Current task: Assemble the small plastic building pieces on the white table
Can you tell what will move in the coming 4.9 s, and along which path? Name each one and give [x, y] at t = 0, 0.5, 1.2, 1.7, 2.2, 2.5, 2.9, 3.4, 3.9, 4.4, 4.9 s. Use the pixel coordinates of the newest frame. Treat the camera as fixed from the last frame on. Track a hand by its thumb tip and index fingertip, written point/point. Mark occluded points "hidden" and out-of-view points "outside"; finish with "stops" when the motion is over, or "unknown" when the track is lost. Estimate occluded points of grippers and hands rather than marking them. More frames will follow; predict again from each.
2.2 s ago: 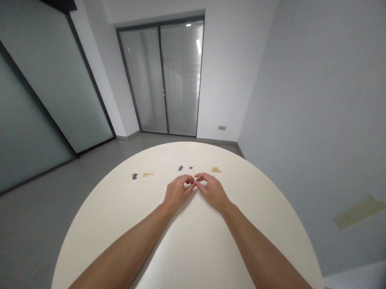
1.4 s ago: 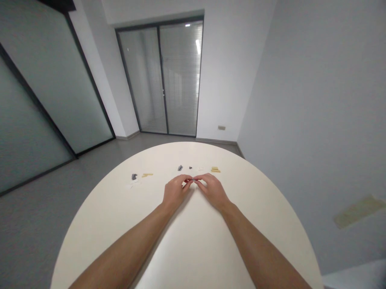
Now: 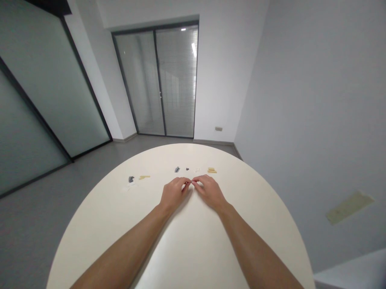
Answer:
long tan plastic piece: [145, 177] [145, 177] [145, 177] [145, 177] [145, 177] [145, 177] [145, 177] [145, 177] [145, 177] [145, 177] [160, 176]
small gray plastic piece: [191, 181] [188, 179] [179, 170] [178, 170] [176, 171] [170, 166] [174, 170] stops
left hand: [188, 184]/[189, 183] [184, 180]/[187, 180] [177, 172]/[177, 173] [175, 171]/[175, 173] [173, 170]/[173, 172] [168, 167]/[167, 166] [171, 170]/[170, 171] [173, 173]/[173, 173] [172, 173]/[171, 169] [145, 175]/[145, 172] [156, 177]/[160, 178]

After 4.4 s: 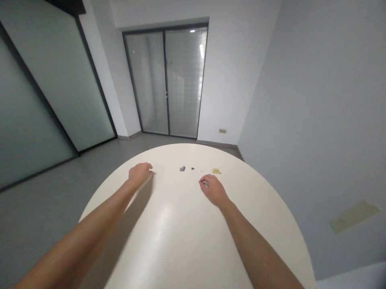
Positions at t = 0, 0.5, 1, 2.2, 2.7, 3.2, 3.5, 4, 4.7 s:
long tan plastic piece: [153, 172] [167, 174] [196, 183] [196, 181] stops
left hand: [151, 172]/[152, 169] [162, 174]/[165, 176] [193, 187]/[195, 188] [191, 183]/[193, 183] [190, 183]/[193, 181] [190, 183]/[193, 182] [192, 182]/[193, 181] stops

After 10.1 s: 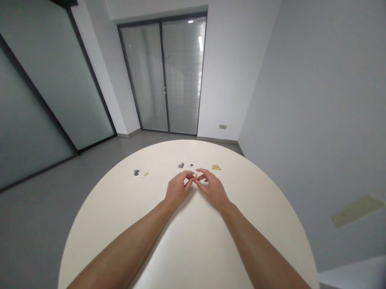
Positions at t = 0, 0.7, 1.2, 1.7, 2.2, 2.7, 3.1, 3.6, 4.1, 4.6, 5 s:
right hand: [196, 181]/[196, 171] [200, 176]/[199, 173] [202, 175]/[199, 174] [200, 178]/[197, 176] stops

